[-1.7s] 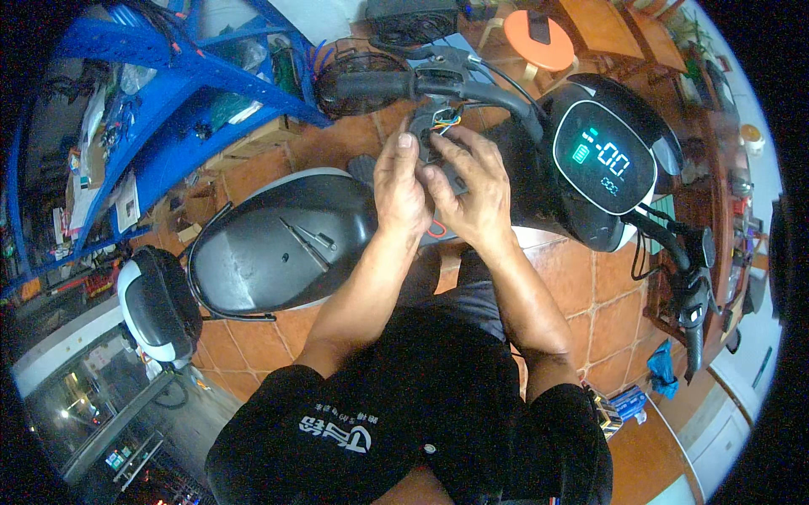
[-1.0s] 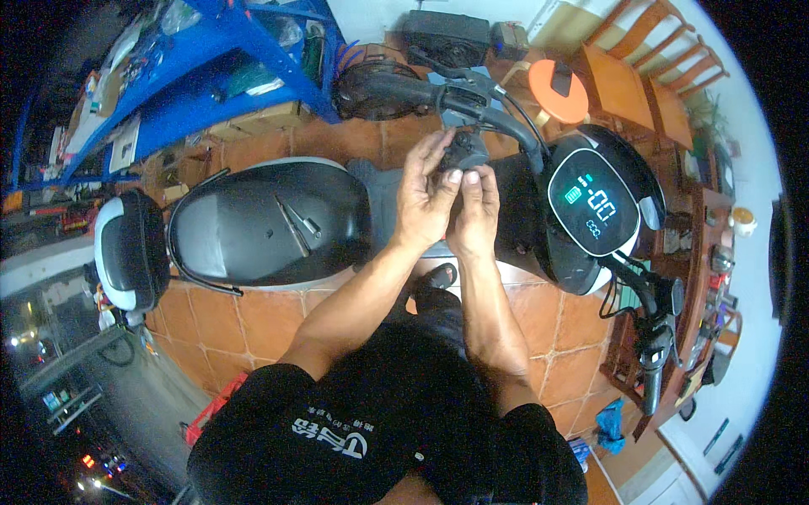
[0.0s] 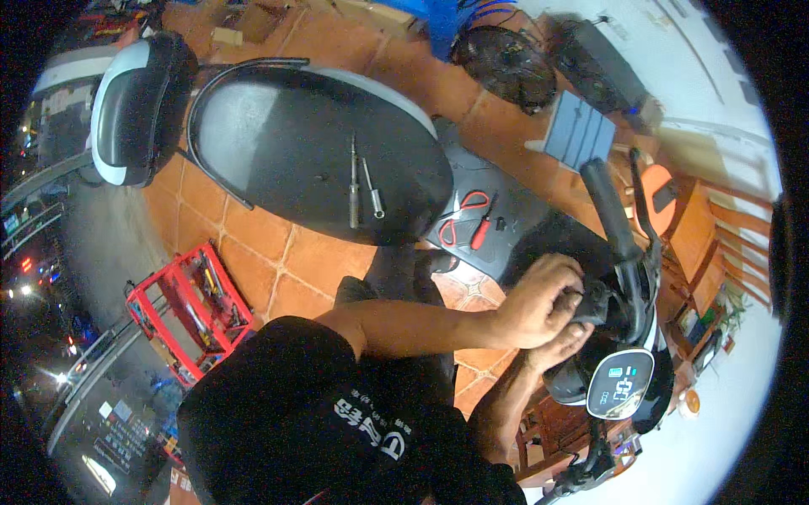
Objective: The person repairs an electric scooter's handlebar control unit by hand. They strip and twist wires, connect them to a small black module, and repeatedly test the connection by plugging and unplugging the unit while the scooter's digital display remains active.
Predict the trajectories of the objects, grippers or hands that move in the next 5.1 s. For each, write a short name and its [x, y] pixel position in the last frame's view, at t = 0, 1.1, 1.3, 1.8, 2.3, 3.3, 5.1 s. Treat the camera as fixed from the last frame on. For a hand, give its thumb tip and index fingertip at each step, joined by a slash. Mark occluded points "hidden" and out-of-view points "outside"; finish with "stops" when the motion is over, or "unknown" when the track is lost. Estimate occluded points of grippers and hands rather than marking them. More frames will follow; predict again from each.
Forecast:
black handlebar switch housing with wires: [592, 302] [581, 294] [579, 289] [581, 293] [582, 295] [577, 292] hidden
small black switch button: [319, 178] [319, 182] [319, 183] [327, 158] hidden hidden [568, 120]
left hand: [571, 301]/[576, 290] [318, 183]/[313, 163] [318, 182]/[316, 170] [337, 162]/[336, 148] [511, 231]/[520, 225] [550, 240]/[548, 248] [265, 194]/[250, 187]
right hand: [576, 329]/[585, 307] [578, 323]/[575, 293] [574, 318]/[570, 296] [582, 322]/[579, 293] [590, 325]/[580, 294] [553, 306]/[593, 306] [562, 113]/[566, 116]

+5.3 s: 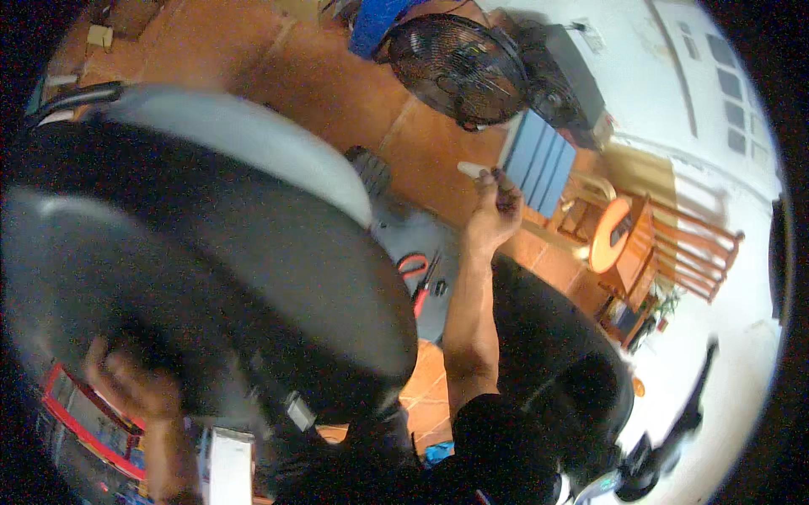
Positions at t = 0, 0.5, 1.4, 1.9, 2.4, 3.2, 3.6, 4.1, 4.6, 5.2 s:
black handlebar switch housing with wires: hidden outside [616, 480] [616, 486] outside outside outside outside outside outside
small black switch button: [498, 183] outside [516, 490] [560, 458] [594, 466] hidden hidden hidden hidden hidden
left hand: [112, 352]/[100, 331] outside [518, 496]/[524, 481] [564, 456]/[558, 454] [585, 481]/[591, 460] [588, 498]/[614, 490] [583, 495]/[609, 487] [580, 495]/[602, 490] [585, 493]/[599, 490] [588, 489]/[602, 473]
right hand: [491, 180]/[500, 178] outside [572, 422]/[598, 427] [563, 441]/[577, 435] [603, 483]/[598, 459] [608, 471]/[604, 453] [604, 470]/[603, 453] [604, 474]/[600, 458] [603, 478]/[601, 464] [605, 501]/[609, 475]

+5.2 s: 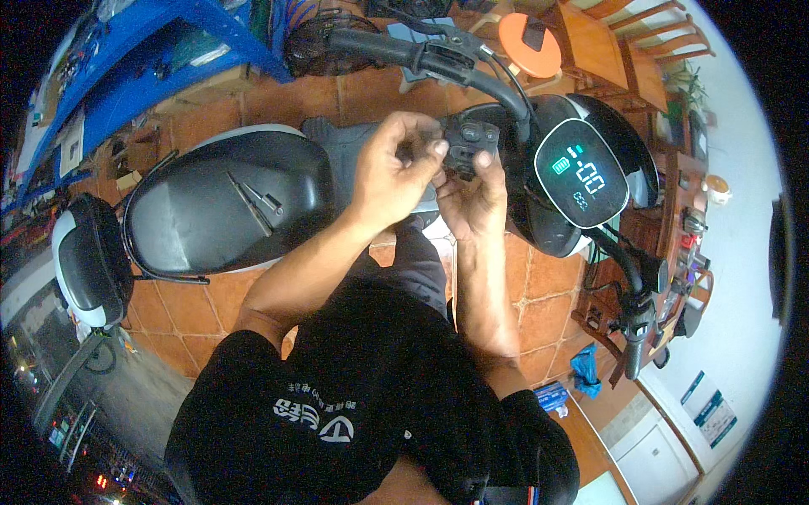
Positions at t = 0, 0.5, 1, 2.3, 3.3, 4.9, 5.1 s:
left hand: [444, 152]/[441, 131] [445, 153]/[438, 132] [382, 141]/[394, 127] [443, 161]/[443, 138] [438, 157]/[440, 139] [453, 158]/[445, 120] [452, 162]/[444, 120]
right hand: [484, 153]/[470, 132] [481, 155]/[468, 136] [474, 151]/[467, 153] [490, 146]/[468, 137] [484, 139]/[462, 131] [469, 161]/[464, 142] [464, 164]/[461, 143]

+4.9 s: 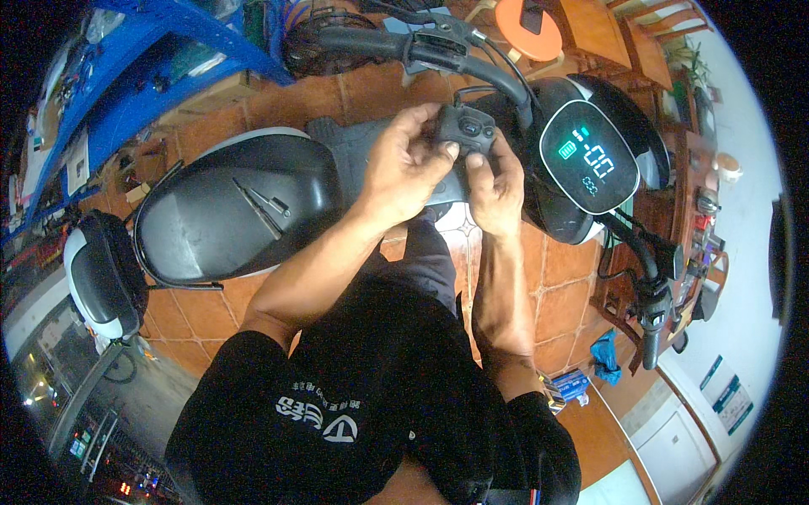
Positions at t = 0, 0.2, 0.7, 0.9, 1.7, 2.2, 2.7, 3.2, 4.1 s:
black handlebar switch housing with wires: [465, 129] [467, 131] [463, 129] [462, 130] [462, 133] [430, 130] [424, 128] [424, 132] [458, 141]
left hand: [454, 149]/[443, 111] [454, 153]/[442, 111] [450, 149]/[437, 112] [449, 150]/[437, 112] [450, 154]/[438, 116] [408, 128]/[419, 120] [392, 119]/[419, 114] [393, 124]/[416, 115] [432, 146]/[427, 117]
right hand: [471, 152]/[465, 132] [467, 154]/[462, 134] [466, 149]/[460, 131] [463, 153]/[459, 138] [460, 157]/[463, 145] [422, 171]/[437, 143] [434, 164]/[439, 142] [427, 171]/[430, 138] [472, 166]/[469, 145]

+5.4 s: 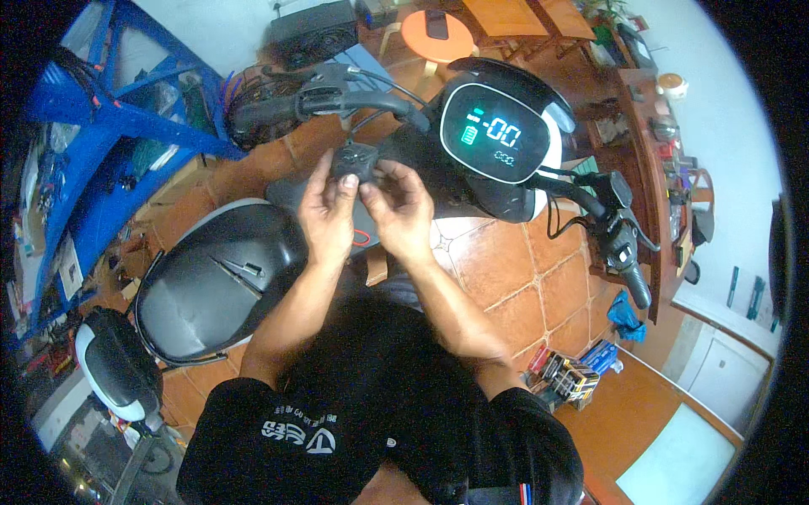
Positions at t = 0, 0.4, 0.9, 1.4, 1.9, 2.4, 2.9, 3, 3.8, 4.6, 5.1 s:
black handlebar switch housing with wires: [354, 163] [350, 157] [346, 156] [334, 146] [343, 147] [350, 147] [346, 149] [343, 144] [346, 145] [339, 154] [335, 156]
left hand: [349, 178]/[332, 152] [337, 167]/[330, 145] [334, 169]/[322, 149] [322, 163]/[316, 151] [333, 165]/[321, 155] [340, 166]/[327, 152] [314, 145]/[350, 143] [308, 139]/[354, 140] [311, 139]/[351, 137] [314, 138]/[352, 137] [307, 138]/[343, 137]
right hand: [364, 188]/[382, 162] [357, 186]/[375, 150] [353, 182]/[372, 147] [335, 182]/[350, 159] [340, 178]/[348, 174] [353, 181]/[362, 175] [398, 207]/[401, 188] [405, 214]/[408, 198] [376, 154]/[374, 141] [368, 144]/[375, 139] [341, 146]/[354, 144]

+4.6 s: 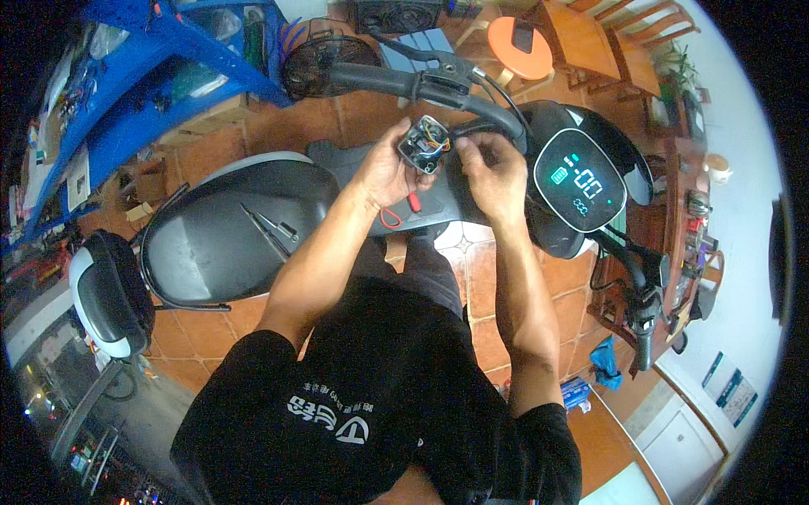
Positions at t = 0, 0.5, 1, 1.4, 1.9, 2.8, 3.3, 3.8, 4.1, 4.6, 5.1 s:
left hand: [401, 118]/[440, 131] [396, 117]/[430, 127] [396, 116]/[426, 119] [396, 115]/[422, 112] [394, 122]/[421, 113] [407, 144]/[425, 121] [401, 138]/[424, 120] [409, 139]/[426, 124] stops
right hand: [459, 146]/[465, 141] [432, 139]/[444, 140] [439, 143]/[443, 139] [433, 139]/[441, 136] [436, 143]/[435, 129] [439, 171]/[450, 147] [432, 173]/[452, 143] [434, 174]/[453, 143] [435, 177]/[450, 145] [429, 172]/[444, 142] [433, 170]/[451, 140]

